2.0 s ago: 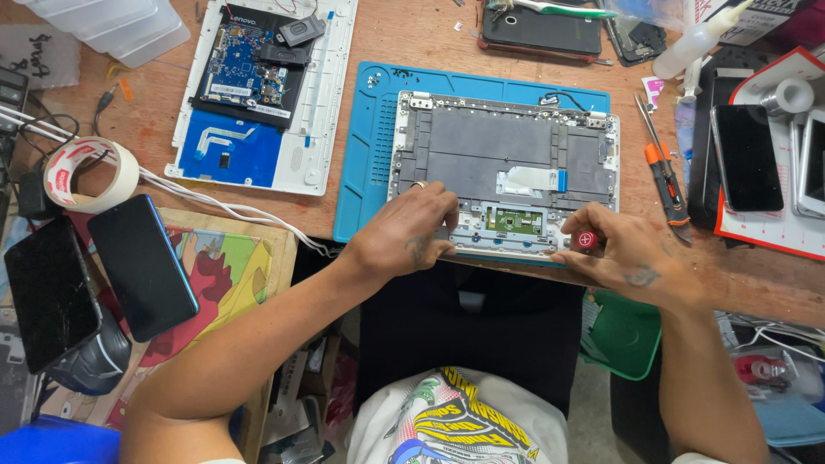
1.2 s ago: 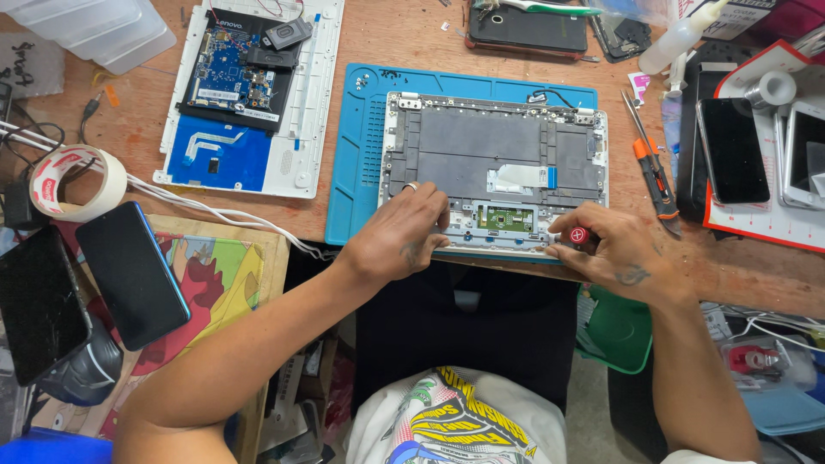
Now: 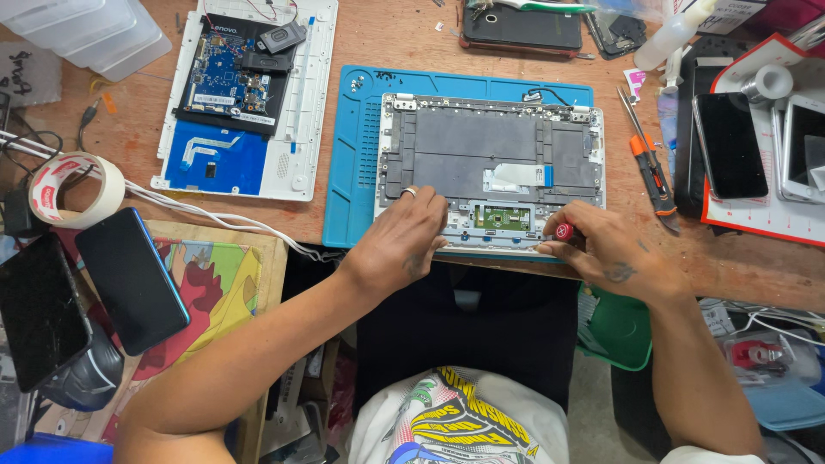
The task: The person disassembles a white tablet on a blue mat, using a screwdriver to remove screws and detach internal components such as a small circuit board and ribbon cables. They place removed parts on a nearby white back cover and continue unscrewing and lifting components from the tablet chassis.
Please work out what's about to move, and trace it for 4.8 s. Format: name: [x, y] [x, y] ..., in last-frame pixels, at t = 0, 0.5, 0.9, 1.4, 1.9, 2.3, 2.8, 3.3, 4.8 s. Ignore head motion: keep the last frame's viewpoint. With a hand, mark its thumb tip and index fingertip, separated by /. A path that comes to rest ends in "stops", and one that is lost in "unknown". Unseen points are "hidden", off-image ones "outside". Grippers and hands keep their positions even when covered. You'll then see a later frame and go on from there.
red-capped precision screwdriver: [565, 233] [561, 232] [563, 231] [564, 231] [572, 244] [573, 260] [575, 272] [579, 276] [535, 278]
right hand: [539, 249]/[548, 232] [539, 250]/[550, 234] [538, 249]/[549, 233] [539, 249]/[550, 233] [556, 256]/[559, 232] [552, 255]/[555, 237] [560, 265]/[555, 246] [558, 265]/[559, 250] [519, 266]/[511, 243]

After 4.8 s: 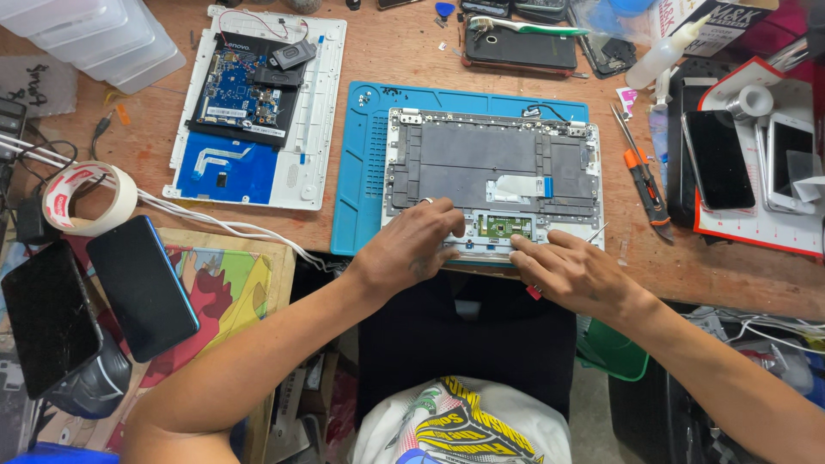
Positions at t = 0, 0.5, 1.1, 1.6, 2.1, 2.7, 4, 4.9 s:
red-capped precision screwdriver: [540, 286] [541, 287] [546, 283] [552, 276] [587, 262] [570, 254] [609, 250] [650, 238]
long silver metal bracket: [490, 246] [490, 247] [490, 246] [493, 246] [503, 248] [502, 243] [322, 125] [236, 161]
left hand: [455, 254]/[456, 234] [455, 251]/[456, 234] [453, 258]/[458, 237] [460, 255]/[454, 233] [458, 243]/[456, 231] [462, 258]/[460, 236] [304, 129]/[312, 112] [213, 150]/[216, 146]
right hand: [524, 274]/[516, 252] [522, 273]/[518, 252] [526, 273]/[524, 259] [521, 263]/[524, 249] [556, 265]/[566, 237] [546, 257]/[541, 231] [566, 229]/[574, 224] [604, 214]/[613, 213]

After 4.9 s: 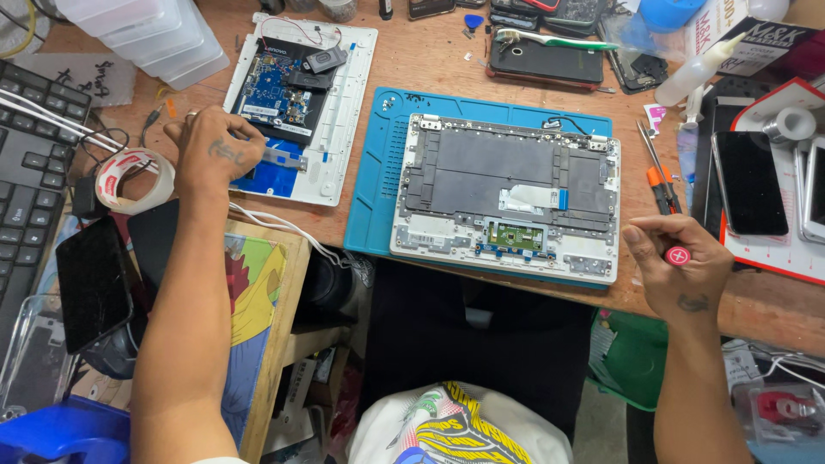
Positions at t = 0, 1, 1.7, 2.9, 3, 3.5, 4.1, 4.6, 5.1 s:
red-capped precision screwdriver: [677, 256] [646, 267] [619, 255] [607, 252] stops
left hand: [253, 144]/[257, 140] [473, 242]/[482, 234] [487, 255]/[481, 238] stops
right hand: [629, 229]/[638, 229] [659, 259]/[635, 250] [600, 246]/[635, 226] [586, 245]/[618, 222] [583, 246]/[618, 220] [595, 252]/[616, 218] [587, 250]/[618, 220] [582, 260]/[613, 230] [582, 261]/[613, 231]

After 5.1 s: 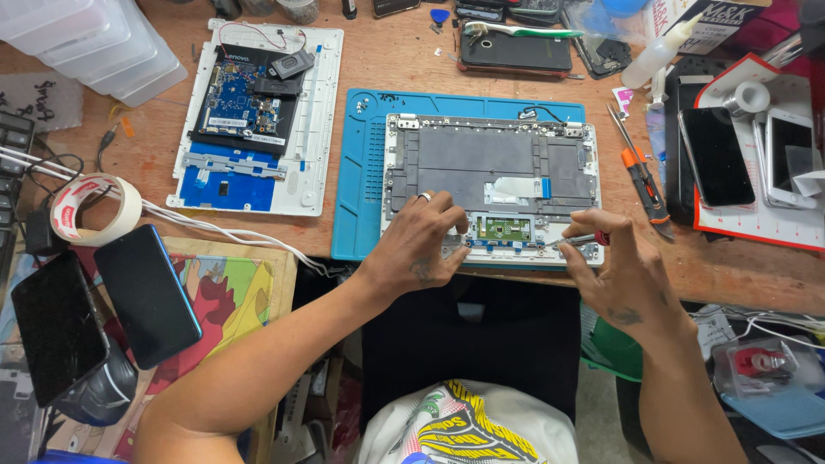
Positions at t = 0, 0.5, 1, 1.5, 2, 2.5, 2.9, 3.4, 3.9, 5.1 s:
red-capped precision screwdriver: [577, 240] [577, 240] [579, 239] [579, 239] [582, 237] [588, 233] [568, 233] [606, 209] [611, 210] [516, 239]
left hand: [463, 254]/[455, 234] [463, 253]/[456, 233] [465, 254]/[457, 235] [465, 252]/[457, 234] [464, 252]/[457, 234] [492, 252]/[485, 235] [495, 248]/[490, 242] [440, 156]/[436, 155] [408, 105]/[416, 101] [462, 231]/[467, 229]
right hand: [558, 247]/[585, 215] [560, 250]/[584, 213] [558, 248]/[589, 210] [561, 244]/[584, 208] [569, 243]/[593, 199] [564, 240]/[607, 198] [548, 239]/[589, 196] [589, 213]/[639, 185] [604, 209]/[649, 185] [495, 246]/[522, 206]

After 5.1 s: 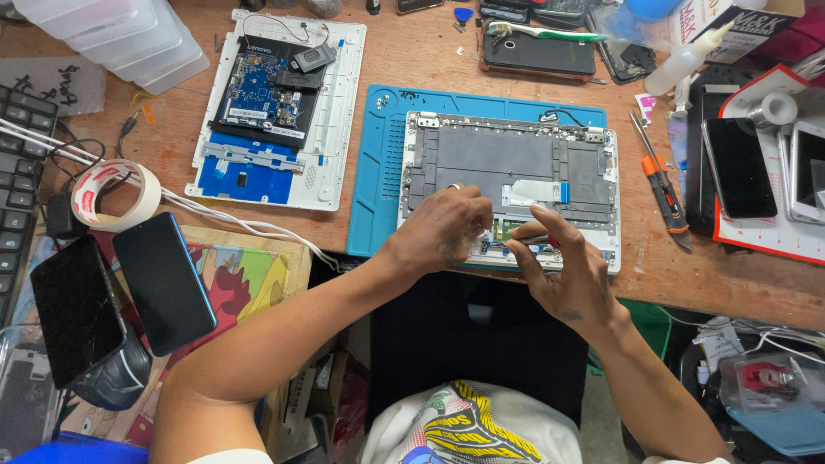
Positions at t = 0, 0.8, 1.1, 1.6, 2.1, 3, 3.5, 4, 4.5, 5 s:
red-capped precision screwdriver: [531, 241] [511, 232] [506, 235] [508, 234] [508, 234] [513, 236] [520, 235] [520, 239] [535, 236] [644, 207]
left hand: [475, 232]/[480, 230] [478, 229]/[479, 227] [477, 229]/[478, 229] [476, 240]/[479, 232] [476, 240]/[481, 232] [481, 254]/[485, 237] [481, 253]/[487, 244] [485, 254]/[487, 245] [490, 248]/[485, 243] [441, 108]/[434, 110]
right hand: [509, 248]/[540, 208] [487, 241]/[511, 200] [485, 245]/[498, 214] [487, 243]/[503, 208] [494, 249]/[500, 214] [504, 244]/[519, 217] [515, 246]/[530, 214] [515, 248]/[530, 219] [530, 243]/[552, 215] [646, 205]/[691, 191]

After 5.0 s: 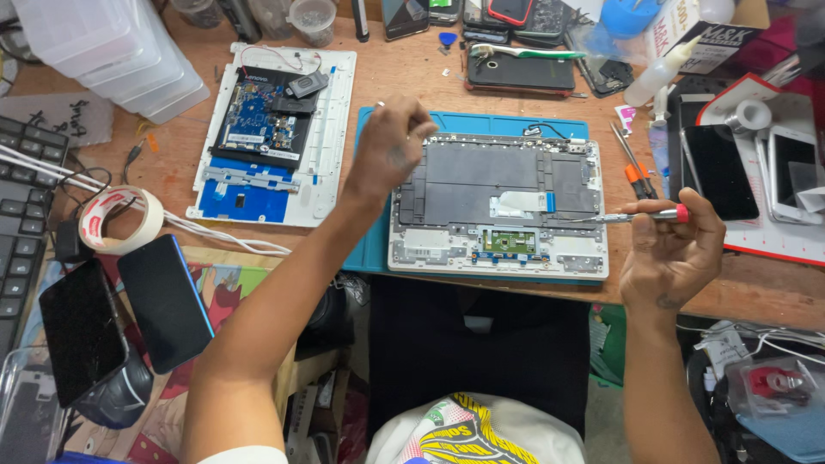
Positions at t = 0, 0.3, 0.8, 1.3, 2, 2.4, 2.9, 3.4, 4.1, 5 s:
red-capped precision screwdriver: [634, 217] [648, 221] [674, 214] [561, 249] [552, 261] [551, 263] [551, 265] [567, 256] [571, 261] [599, 244]
small metal strip with blue tabs: [508, 258] [508, 258] [508, 258] [508, 258] [515, 257] [516, 257] [513, 256] [517, 256] [525, 257] [236, 113]
left hand: [434, 127]/[428, 129] [435, 114]/[427, 113] [431, 115]/[434, 115] [498, 273]/[489, 242] [496, 260]/[494, 256] [493, 258]/[492, 256] [505, 268]/[500, 249] [505, 266]/[502, 253] [502, 260]/[503, 252] [249, 118]/[242, 103]
right hand: [637, 215]/[679, 200] [654, 219]/[694, 205] [678, 200]/[716, 172] [545, 262]/[546, 233] [535, 269]/[530, 252] [540, 266]/[532, 251] [540, 265]/[534, 251] [557, 256]/[549, 238] [557, 267]/[555, 251] [577, 234]/[582, 224]

